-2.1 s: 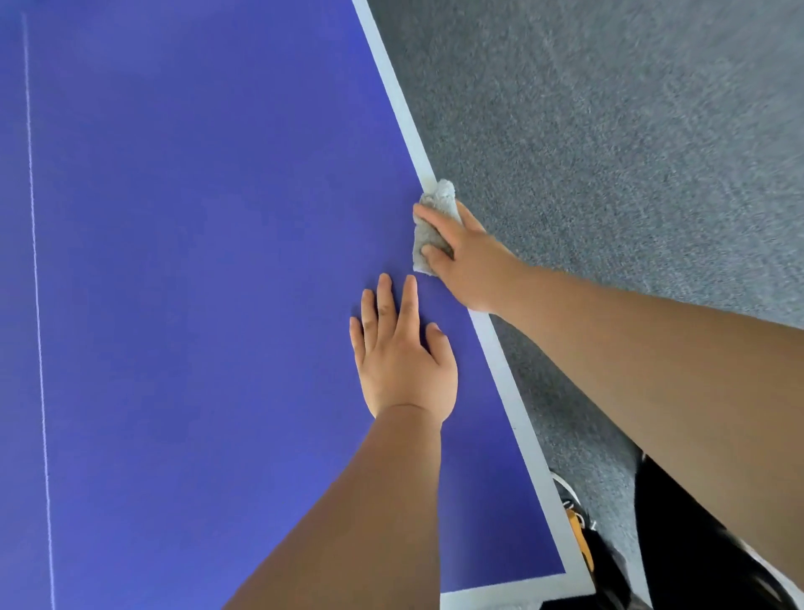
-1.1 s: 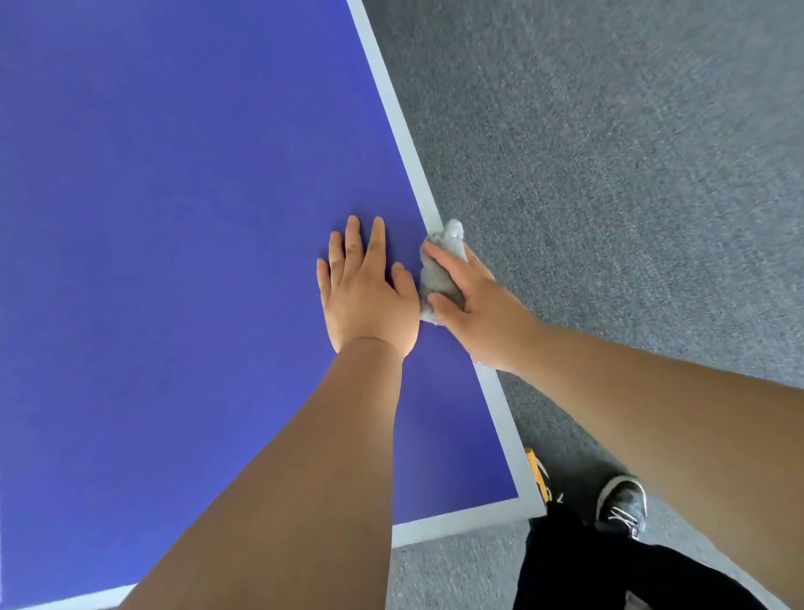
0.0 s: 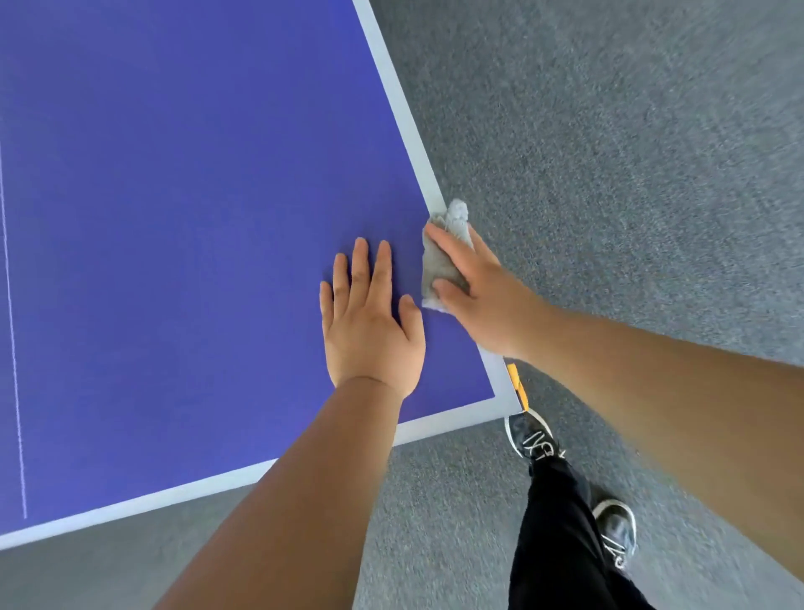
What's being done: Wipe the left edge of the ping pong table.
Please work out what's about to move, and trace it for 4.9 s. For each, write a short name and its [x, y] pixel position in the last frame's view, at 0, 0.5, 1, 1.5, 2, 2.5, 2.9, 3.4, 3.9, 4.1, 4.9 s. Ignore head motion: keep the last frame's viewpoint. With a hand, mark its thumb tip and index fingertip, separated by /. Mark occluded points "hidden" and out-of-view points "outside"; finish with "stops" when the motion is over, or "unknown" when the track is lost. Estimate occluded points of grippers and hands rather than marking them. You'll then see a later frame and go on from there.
gray cleaning cloth: [445, 254] [463, 308] [481, 352] [496, 373] [505, 372] [513, 373] [528, 365] [495, 398] [501, 400] [443, 427] [414, 430]
left hand: [400, 297]/[378, 246] [400, 297]/[379, 243] [399, 299]/[378, 244] [398, 298]/[379, 245] [404, 297]/[387, 245] [414, 356]/[440, 299] [416, 356]/[443, 298] [421, 348]/[445, 294] [422, 347]/[447, 295] [423, 348]/[447, 295] [325, 401]/[367, 379]
right hand: [438, 279]/[427, 222] [455, 330]/[444, 274] [474, 383]/[463, 325] [483, 401]/[482, 341] [487, 389]/[511, 346] [496, 381]/[530, 352] [516, 367]/[552, 343] [459, 389]/[524, 386] [472, 390]/[536, 389] [404, 422]/[464, 417] [382, 419]/[449, 421]

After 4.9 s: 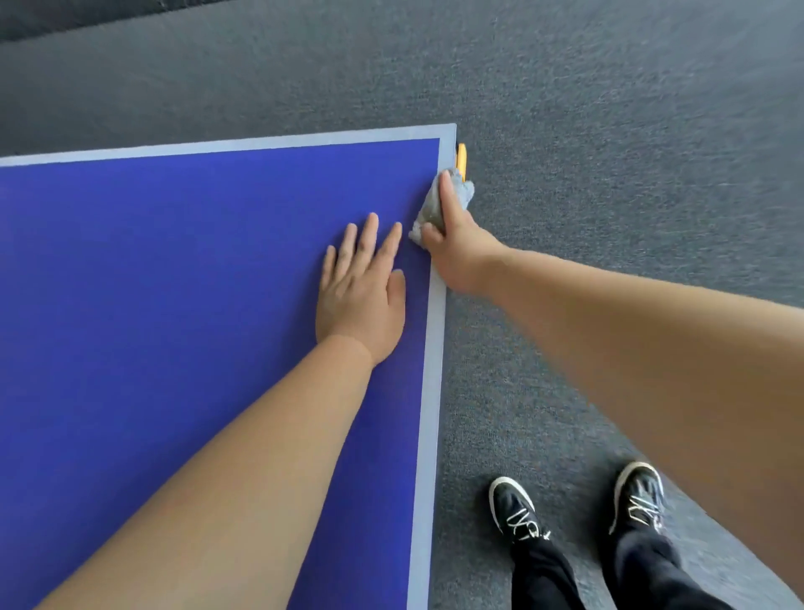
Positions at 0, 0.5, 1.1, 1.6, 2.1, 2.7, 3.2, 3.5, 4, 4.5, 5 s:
gray cleaning cloth: [442, 204] [436, 220] [435, 237] [431, 279] [428, 369] [425, 338] [426, 442] [421, 494] [423, 485] [426, 484] [415, 531]
left hand: [390, 270]/[388, 225] [387, 325]/[380, 274] [381, 320]/[379, 277] [374, 324]/[376, 280] [375, 368]/[375, 317] [373, 448]/[356, 388] [374, 441]/[357, 384] [373, 440]/[357, 386] [379, 443]/[357, 384] [376, 464]/[361, 401] outside/[346, 563]
right hand: [424, 224]/[444, 173] [414, 238]/[437, 189] [415, 255]/[436, 206] [417, 297]/[428, 248] [414, 392]/[425, 333] [412, 360]/[421, 306] [407, 467]/[416, 408] [408, 523]/[417, 461] [404, 512]/[416, 455] [406, 513]/[420, 454] [397, 557]/[415, 492]

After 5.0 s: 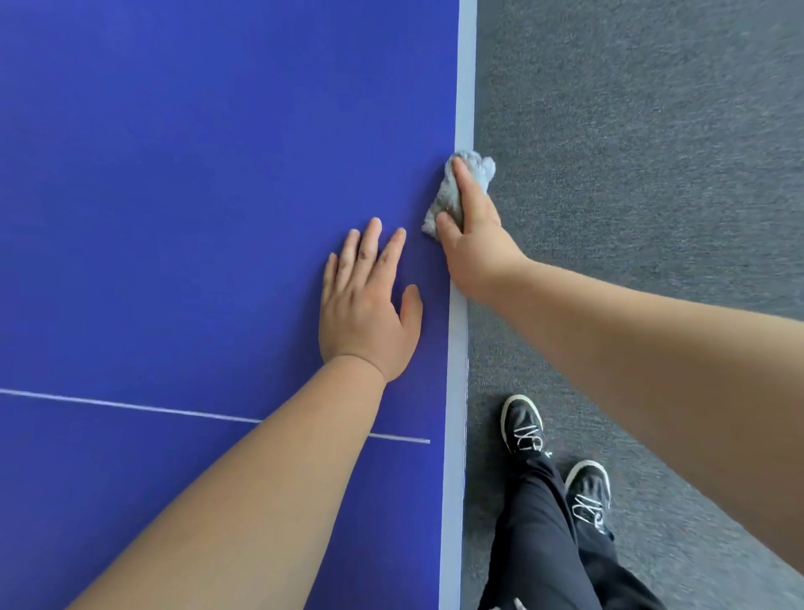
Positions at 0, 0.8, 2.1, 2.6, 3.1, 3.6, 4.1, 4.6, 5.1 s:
gray cleaning cloth: [457, 191] [453, 329] [448, 346] [448, 349] [447, 435] [448, 510] outside outside [442, 581]
left hand: [407, 285]/[394, 229] [402, 283]/[393, 230] [385, 446]/[375, 387] [385, 441]/[374, 388] [383, 437]/[374, 386] [391, 517]/[390, 460] outside/[377, 609] outside outside
right hand: [441, 213]/[455, 157] [434, 358]/[446, 300] [429, 368]/[437, 314] [432, 371]/[440, 315] [429, 460]/[437, 401] [427, 541]/[430, 480] outside outside [424, 601]/[437, 541]

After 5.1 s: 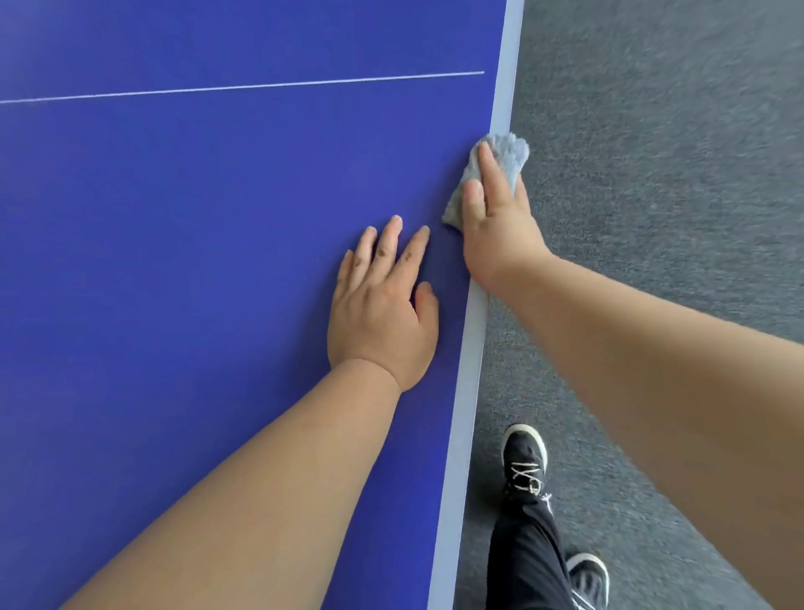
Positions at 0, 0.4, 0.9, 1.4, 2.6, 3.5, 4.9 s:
gray cleaning cloth: [486, 177] [479, 247] [463, 351] [453, 438] [451, 473] [450, 493] outside
left hand: [417, 284]/[416, 228] [418, 284]/[417, 227] [417, 282]/[416, 229] [420, 335]/[426, 279] [396, 466]/[401, 392] [352, 565]/[361, 481] [356, 562]/[365, 481]
right hand: [470, 182]/[485, 141] [447, 273]/[473, 211] [433, 375]/[449, 307] [426, 467]/[441, 395] [434, 494]/[437, 427] [418, 520]/[444, 454] outside

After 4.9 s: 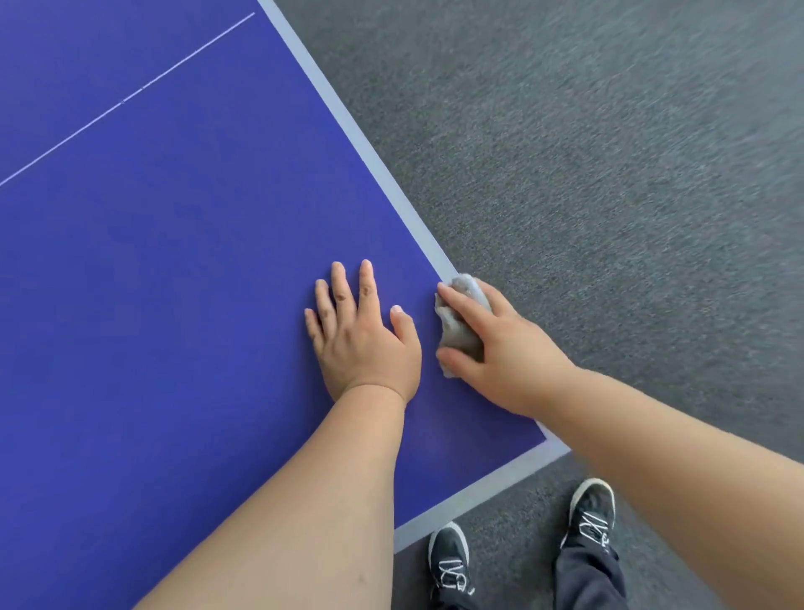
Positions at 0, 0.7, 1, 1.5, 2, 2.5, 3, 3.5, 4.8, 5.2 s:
gray cleaning cloth: [461, 319] [492, 345] [543, 417] [559, 437] [534, 464] [484, 497] [464, 501] [441, 516] [355, 559] [391, 531]
left hand: [390, 310]/[359, 265] [391, 309]/[362, 266] [465, 405]/[458, 341] [491, 434]/[512, 374] [489, 427]/[517, 371] [491, 430]/[520, 372] [392, 502]/[437, 469] [359, 516]/[391, 467] [285, 550]/[330, 518] [257, 575]/[303, 514]
right hand: [442, 350]/[443, 282] [482, 362]/[491, 308] [520, 439]/[542, 381] [517, 443]/[563, 400] [501, 474]/[555, 448] [477, 502]/[518, 473] [434, 495]/[494, 483] [409, 505]/[476, 499] [343, 573]/[403, 559] [374, 530]/[429, 523]

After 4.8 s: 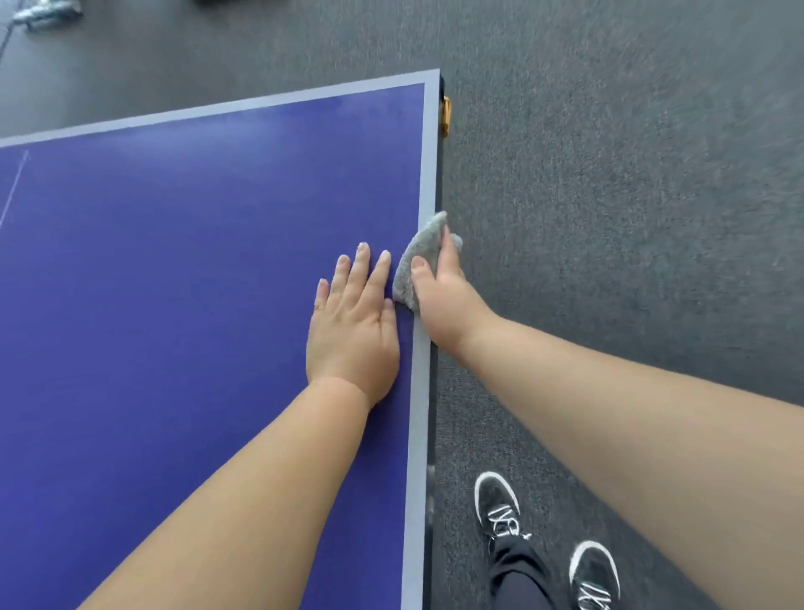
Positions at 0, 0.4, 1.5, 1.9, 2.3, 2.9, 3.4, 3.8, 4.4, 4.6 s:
gray cleaning cloth: [423, 258] [425, 230] [425, 253] [424, 257] [422, 315] [418, 432] [414, 475] [415, 484] [417, 564] [416, 475]
left hand: [378, 299]/[378, 251] [377, 324]/[364, 274] [368, 331]/[365, 275] [366, 327]/[364, 274] [362, 330]/[363, 277] [350, 531]/[342, 457] [355, 517]/[345, 453] [351, 521]/[342, 452] [347, 518]/[341, 455] [344, 520]/[341, 457]
right hand: [420, 258]/[447, 227] [405, 217]/[441, 208] [405, 247]/[438, 232] [403, 245]/[435, 235] [401, 303]/[425, 293] [391, 433]/[435, 393] [384, 477]/[429, 436] [388, 490]/[433, 438] [381, 578]/[438, 511] [386, 485]/[435, 432]

